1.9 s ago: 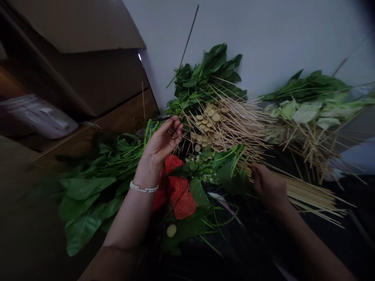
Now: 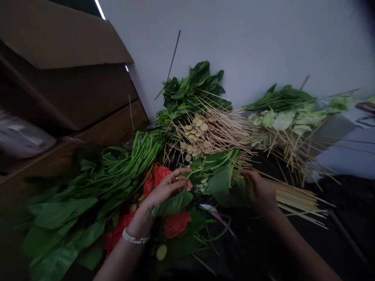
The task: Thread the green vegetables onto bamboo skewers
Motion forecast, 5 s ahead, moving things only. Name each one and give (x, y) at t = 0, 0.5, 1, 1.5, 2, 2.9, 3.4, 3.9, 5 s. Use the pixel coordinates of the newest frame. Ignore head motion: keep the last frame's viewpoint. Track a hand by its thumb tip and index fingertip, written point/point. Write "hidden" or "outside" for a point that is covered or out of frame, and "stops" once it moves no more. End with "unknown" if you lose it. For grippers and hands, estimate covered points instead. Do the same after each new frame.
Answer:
bamboo skewer threaded with leafy greens: (227, 176) (223, 177) (220, 179) (214, 185) (209, 183) (208, 183) (209, 183) (212, 181) (286, 32)
single green leaf with stem: (173, 204) (173, 201) (173, 202) (173, 204) (187, 199) (189, 201) (189, 201) (194, 196) (225, 72)
left hand: (189, 181)/(193, 173) (186, 179)/(188, 168) (181, 176)/(182, 176) (190, 169)/(192, 167) (192, 170)/(191, 167) (196, 174)/(195, 171) (196, 176)/(196, 175) (203, 181)/(202, 172) (183, 170)/(177, 155)
right hand: (244, 178)/(240, 175) (243, 180)/(238, 176) (241, 182)/(235, 177) (237, 187)/(228, 183) (231, 191)/(222, 189) (228, 191)/(220, 189) (227, 193)/(217, 190) (227, 191)/(218, 187) (311, 141)/(295, 135)

